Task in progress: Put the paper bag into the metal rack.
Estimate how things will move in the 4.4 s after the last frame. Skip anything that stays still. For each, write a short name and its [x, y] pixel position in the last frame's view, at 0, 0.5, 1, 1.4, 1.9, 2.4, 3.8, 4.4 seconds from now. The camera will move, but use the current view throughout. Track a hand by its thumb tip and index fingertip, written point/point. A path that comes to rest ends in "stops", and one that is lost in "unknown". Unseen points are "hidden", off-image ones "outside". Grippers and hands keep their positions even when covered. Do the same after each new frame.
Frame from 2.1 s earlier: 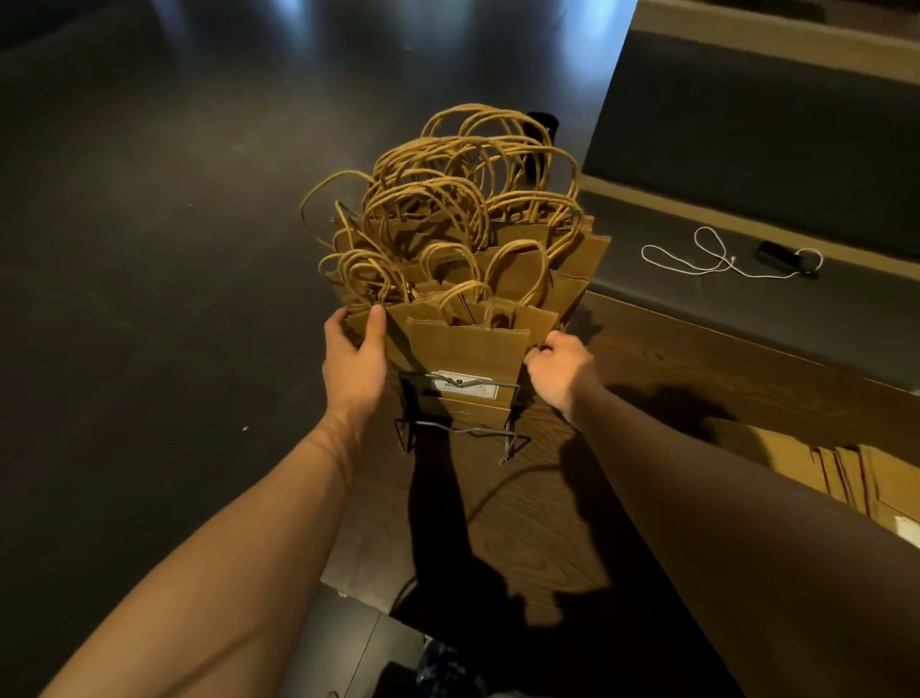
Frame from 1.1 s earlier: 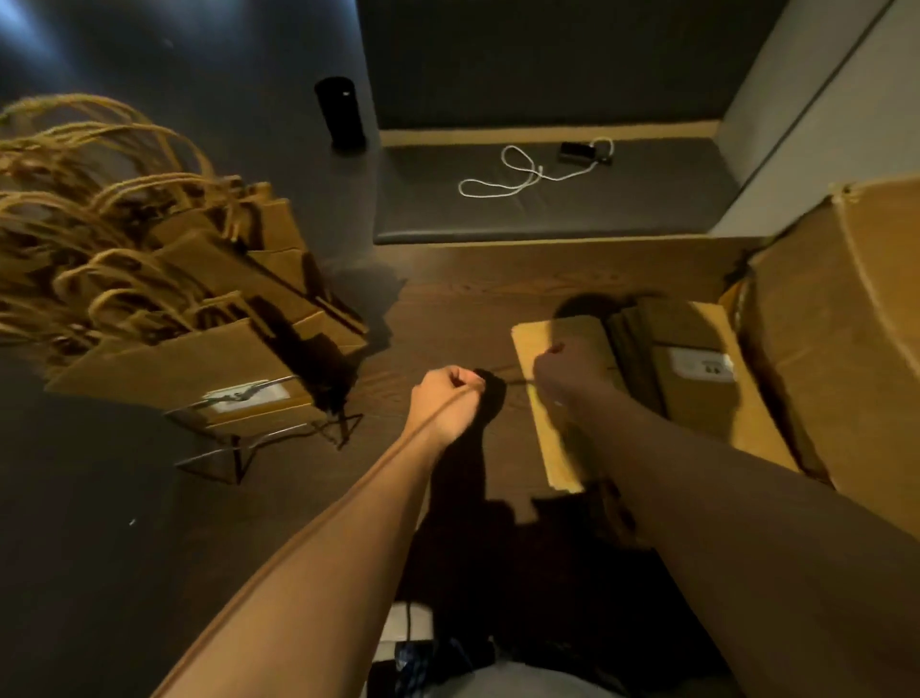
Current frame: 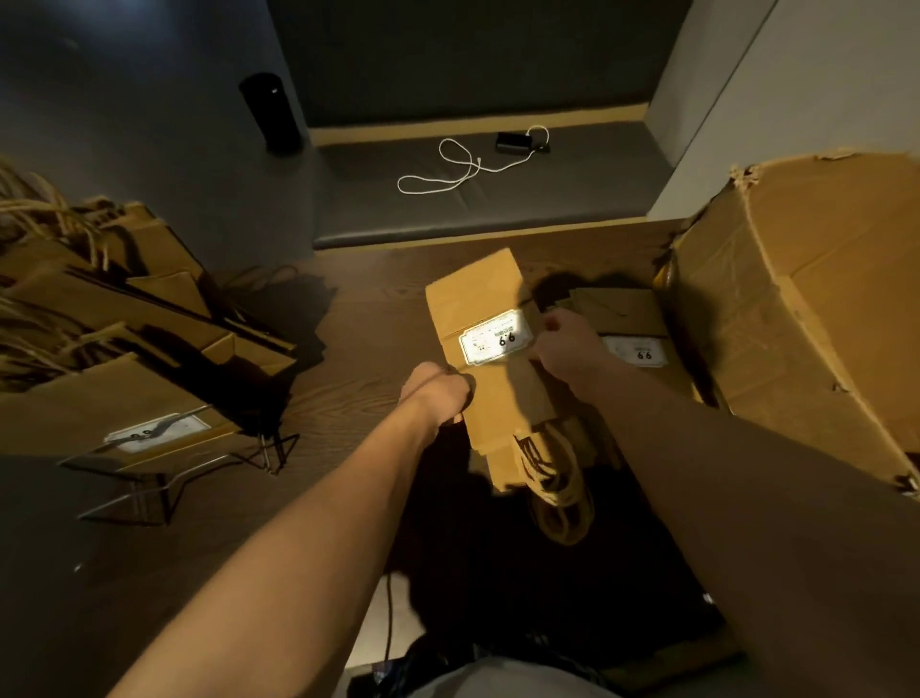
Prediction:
bunch of brown paper bags: [497, 350] [356, 295] [141, 256] [78, 280] [98, 290] [87, 302] [216, 345] [166, 368]
left hand: [473, 384]/[462, 390] [336, 292]/[340, 284] [82, 331]/[106, 324] outside/[39, 422] [77, 444]/[63, 410] [123, 439]/[121, 460] [138, 432]/[131, 458] [386, 389]/[393, 397]
right hand: [530, 342]/[527, 327] [379, 238]/[366, 132] [224, 310]/[197, 292] [153, 318]/[138, 303] [155, 322]/[172, 319] [136, 331]/[134, 314] [236, 370]/[242, 353] [459, 361]/[468, 358]

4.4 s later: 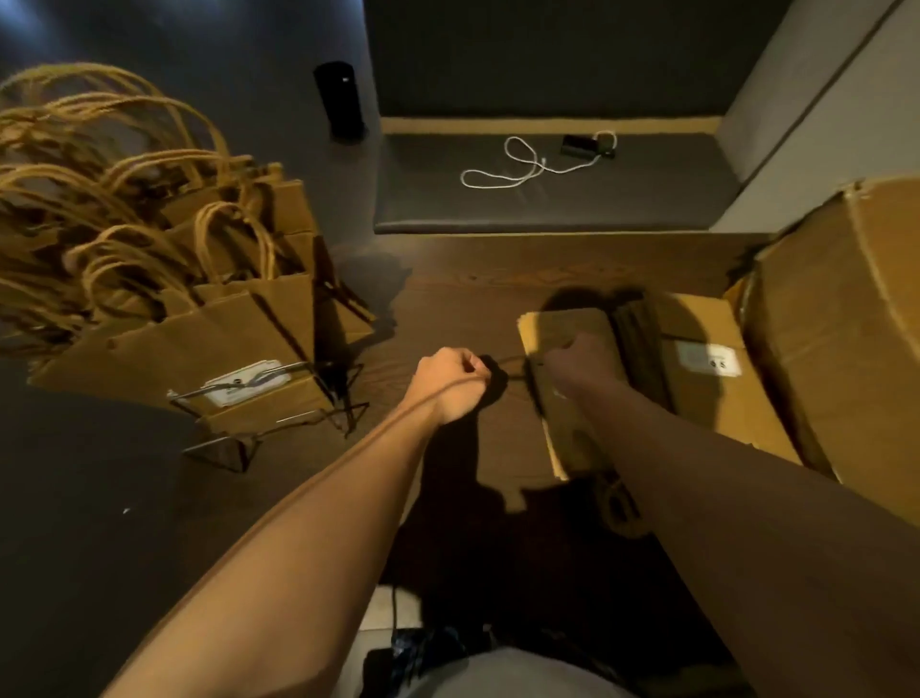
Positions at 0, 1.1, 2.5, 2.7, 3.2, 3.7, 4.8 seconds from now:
bunch of brown paper bags: [575, 389] [594, 384] [349, 262] [321, 261] [276, 229] [329, 279] [269, 349]
left hand: [482, 369]/[486, 378] [558, 399]/[556, 403] [309, 276]/[309, 269] [277, 295]/[289, 295] [289, 410]/[290, 418] [326, 396]/[303, 389] [152, 377]/[161, 384]
right hand: [554, 352]/[559, 351] [632, 375]/[629, 384] [373, 283]/[371, 268] [345, 281]/[340, 263] [298, 231]/[304, 229] [342, 307]/[347, 289] [284, 356]/[299, 328]

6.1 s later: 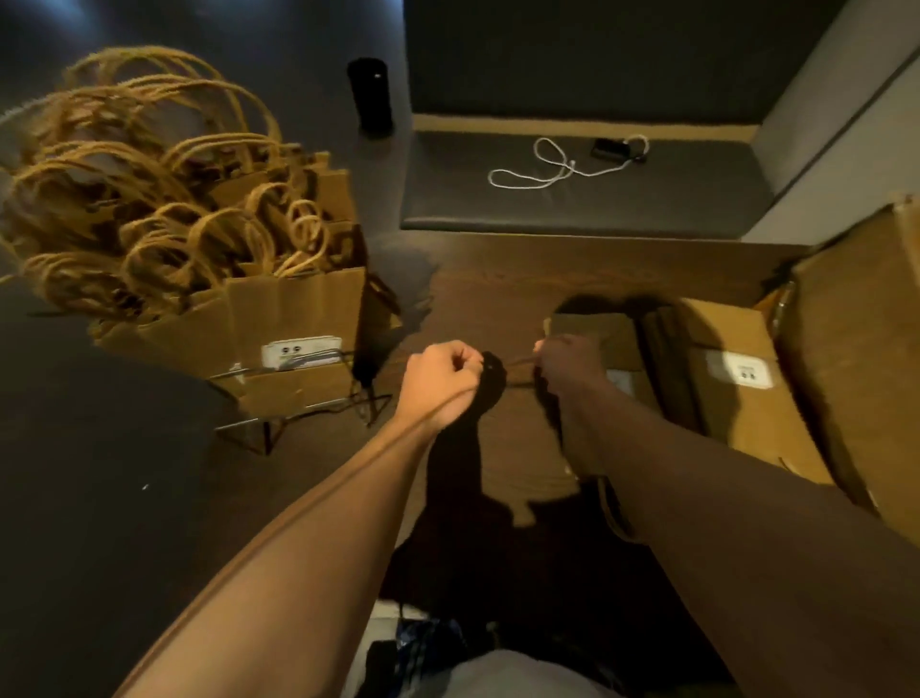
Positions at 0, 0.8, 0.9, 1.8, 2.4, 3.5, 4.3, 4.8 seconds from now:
bunch of brown paper bags: [604, 381] [613, 394] [609, 394] [487, 293] [393, 255] [350, 254] [310, 299] [293, 331]
left hand: [472, 362]/[484, 370] [608, 411]/[587, 422] [595, 411]/[577, 425] [459, 285]/[469, 288] [358, 274]/[359, 279] [330, 387]/[302, 363] [331, 384]/[321, 390] [325, 383]/[301, 414]
right hand: [541, 349]/[530, 349] [631, 403]/[638, 410] [623, 401]/[628, 411] [513, 267]/[560, 170] [412, 271]/[408, 252] [371, 253]/[363, 236] [328, 288]/[332, 292] [316, 336]/[317, 319]

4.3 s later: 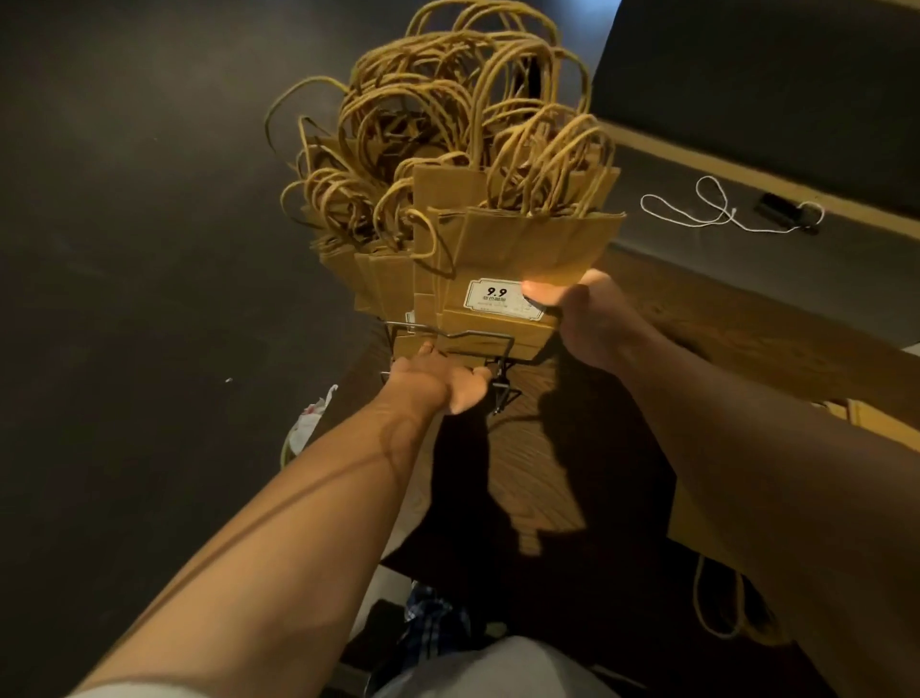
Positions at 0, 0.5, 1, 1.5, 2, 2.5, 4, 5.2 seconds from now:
bunch of brown paper bags: [506, 281] [469, 304] [464, 314] [445, 308] stops
bunch of brown paper bags: [704, 518] [704, 518] [704, 518] [704, 518] [704, 518] [742, 473] [752, 449] [623, 225]
left hand: [482, 365]/[458, 364] [480, 363]/[436, 381] [381, 319]/[365, 323] [422, 336]/[409, 353] [603, 396]/[595, 410] [727, 483]/[677, 477] [695, 406]/[698, 337] [474, 350]/[471, 355]
right hand: [530, 276]/[521, 279] [488, 316]/[490, 298] [482, 314]/[494, 303] [534, 329]/[527, 319] [686, 385]/[674, 378] [767, 481]/[766, 492] [771, 430]/[756, 420] [619, 274]/[616, 253]

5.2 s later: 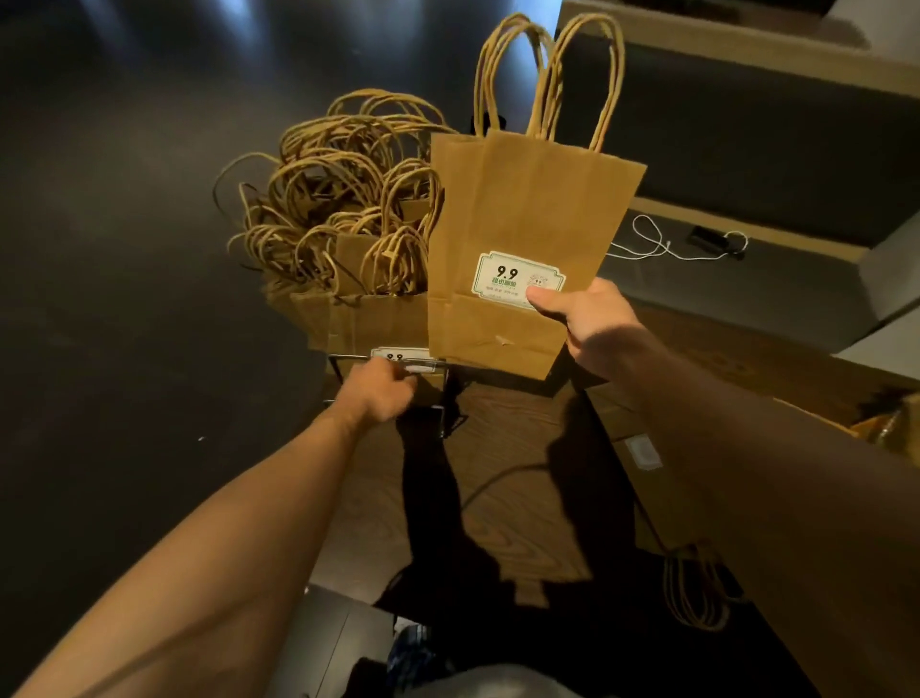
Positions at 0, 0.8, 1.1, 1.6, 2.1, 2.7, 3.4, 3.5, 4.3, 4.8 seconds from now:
bunch of brown paper bags: [517, 256] [500, 302] [494, 300] [438, 292] [418, 319] [394, 327] [388, 328] [387, 328] [397, 324] [389, 328]
left hand: [415, 376]/[415, 382] [436, 398]/[425, 379] [433, 391]/[412, 382] [433, 393]/[410, 368] [433, 393]/[411, 404] [338, 347]/[331, 348] [328, 344]/[331, 352] [330, 339]/[333, 348] [326, 350]/[336, 358] [351, 369]/[333, 349]
right hand: [522, 297]/[523, 281] [518, 336]/[514, 321] [513, 335]/[512, 318] [461, 318]/[459, 311] [434, 335]/[452, 338] [418, 346]/[444, 331] [430, 335]/[434, 340] [433, 336]/[429, 334] [447, 325]/[445, 329] [427, 344]/[432, 330]

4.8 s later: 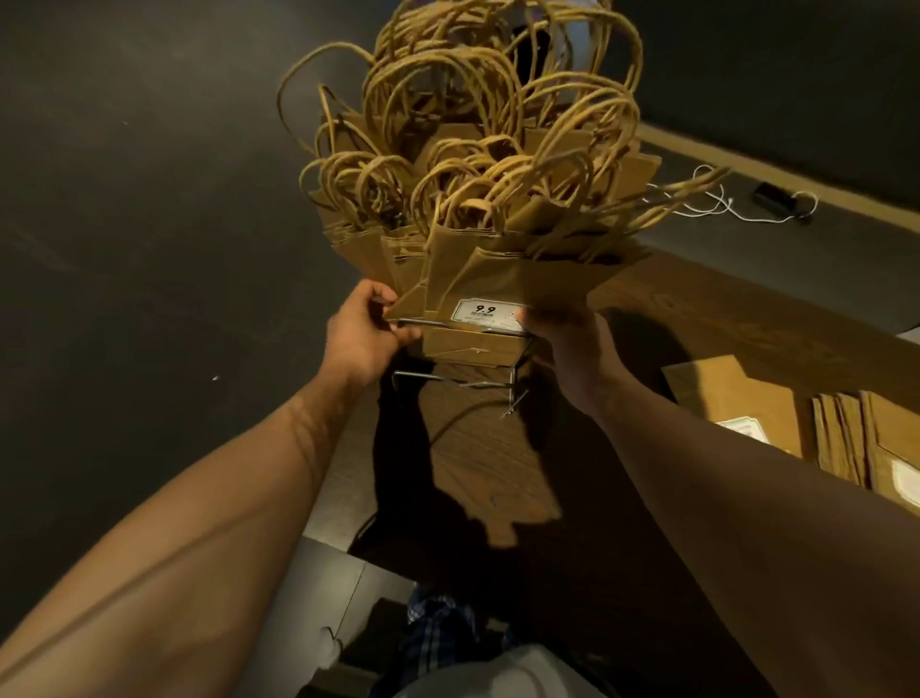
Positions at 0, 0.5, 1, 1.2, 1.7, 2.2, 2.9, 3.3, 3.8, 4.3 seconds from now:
bunch of brown paper bags: [496, 298] [513, 297] [513, 301] [518, 292] [523, 291] [508, 300] [502, 294] [483, 299] [485, 298] [491, 305]
left hand: [417, 334]/[398, 310] [438, 335]/[406, 311] [425, 333]/[406, 311] [405, 315]/[402, 309] [414, 287]/[419, 288] [418, 310]/[433, 314] [419, 314]/[419, 332] [408, 300]/[396, 323] [401, 302]/[394, 320] [534, 363]/[504, 398]
right hand: [516, 314]/[523, 296] [537, 323]/[539, 297] [544, 318]/[544, 296] [543, 309]/[544, 290] [555, 305]/[557, 285] [541, 310]/[544, 292] [534, 302]/[539, 301] [518, 307]/[519, 309] [518, 301]/[519, 308] [580, 340]/[575, 328]

